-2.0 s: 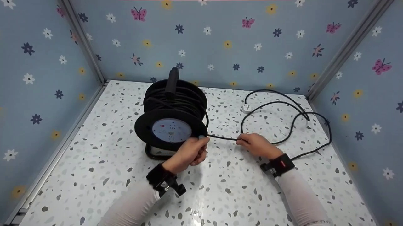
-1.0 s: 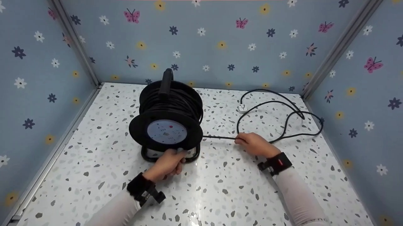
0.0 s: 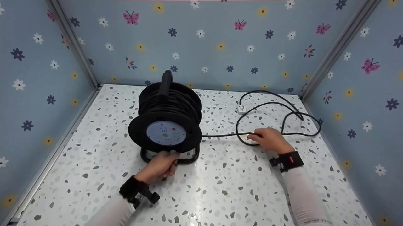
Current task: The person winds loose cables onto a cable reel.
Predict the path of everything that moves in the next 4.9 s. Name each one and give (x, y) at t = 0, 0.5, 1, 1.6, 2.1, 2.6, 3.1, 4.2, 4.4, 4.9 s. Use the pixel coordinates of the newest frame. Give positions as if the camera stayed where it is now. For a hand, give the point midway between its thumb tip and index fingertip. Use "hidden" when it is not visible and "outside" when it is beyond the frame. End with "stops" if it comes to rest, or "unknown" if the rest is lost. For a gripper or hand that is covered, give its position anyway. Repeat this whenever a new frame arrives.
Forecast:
black cable with white plug: (275, 127) (274, 126) (275, 127) (275, 121) (280, 104) (278, 123) (277, 134) (275, 136) stops
left hand: (174, 156) (168, 156) (165, 156) (164, 156) (165, 156) (162, 156) (161, 156) (147, 151) (145, 149) (137, 143)
right hand: (249, 136) (257, 136) (263, 134) (307, 117) (341, 81) (319, 115) (319, 131) (305, 132) (302, 132) (292, 132)

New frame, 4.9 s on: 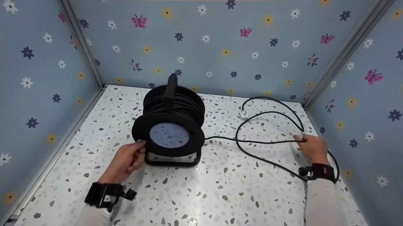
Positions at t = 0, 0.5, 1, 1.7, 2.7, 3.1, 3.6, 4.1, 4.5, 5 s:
black cable with white plug: (275, 142) (273, 140) (269, 139) (263, 139) (256, 140) (255, 140) (252, 138) (251, 137) stops
left hand: (140, 144) (135, 136) (140, 128) (159, 122) (185, 128) (192, 134) (198, 142) (198, 148) (197, 151) (194, 155)
right hand: (294, 139) (285, 139) (274, 139) (259, 140) (244, 143) (238, 144) (229, 145) (222, 147) (216, 147) (224, 142)

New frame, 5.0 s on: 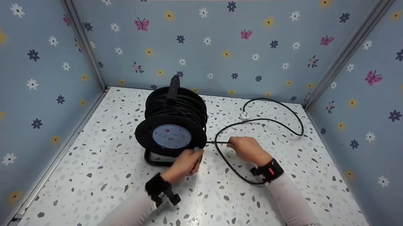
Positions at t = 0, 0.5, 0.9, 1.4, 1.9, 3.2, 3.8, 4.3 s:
black cable with white plug: (251, 135) (260, 125) (279, 111) (291, 116) (294, 131) (285, 137) (280, 138) (273, 140)
left hand: (195, 155) (194, 156) (194, 156) (192, 157) (183, 159) (161, 158) (156, 156) (149, 151)
right hand: (225, 143) (262, 125) (297, 109) (320, 106) (299, 130) (277, 138) (270, 139) (260, 141)

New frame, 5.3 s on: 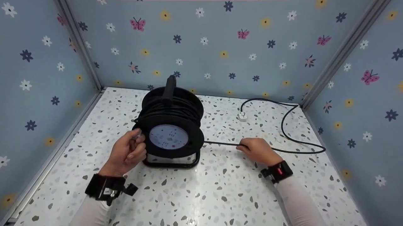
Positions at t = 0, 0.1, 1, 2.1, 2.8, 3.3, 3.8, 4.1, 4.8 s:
black cable with white plug: (277, 144) (277, 144) (280, 131) (275, 128) (284, 115) (280, 128) (279, 127) (278, 132) (276, 133)
left hand: (133, 133) (135, 131) (154, 124) (158, 125) (160, 125) (167, 126) (173, 129) (175, 130) (183, 132)
right hand: (234, 146) (232, 146) (212, 148) (283, 132) (308, 117) (297, 132) (294, 132) (298, 132) (292, 132)

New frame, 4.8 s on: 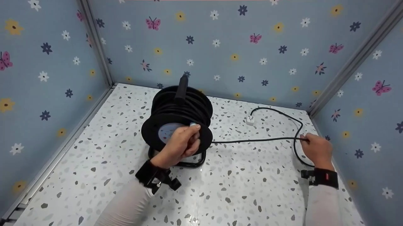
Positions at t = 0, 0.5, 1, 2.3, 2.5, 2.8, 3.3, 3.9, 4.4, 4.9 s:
black cable with white plug: (283, 138) (281, 138) (274, 140) (262, 137) (262, 135) (264, 133) (261, 133) (259, 135) (270, 136) (290, 117)
left hand: (193, 131) (201, 137) (205, 147) (182, 159) (181, 159) (181, 159) (178, 159) (167, 157) stops
right hand: (300, 138) (291, 138) (274, 139) (256, 145) (258, 144) (269, 141) (271, 140) (270, 141) (301, 131) (329, 107)

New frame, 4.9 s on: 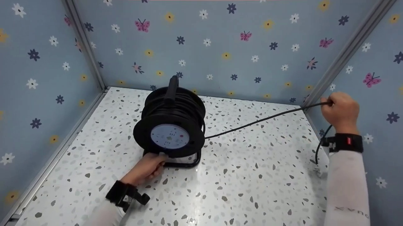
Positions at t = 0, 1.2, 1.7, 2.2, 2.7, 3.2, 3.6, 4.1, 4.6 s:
black cable with white plug: (283, 113) (276, 139) (273, 139) (264, 139) (259, 140) (255, 140) (250, 141) (245, 143) (240, 142)
left hand: (161, 159) (155, 156) (148, 150) (135, 139) (138, 129) (146, 124) (154, 122) (166, 123) (190, 131)
right hand: (321, 102) (311, 138) (303, 137) (288, 136) (276, 136) (265, 137) (259, 140) (251, 143) (250, 143)

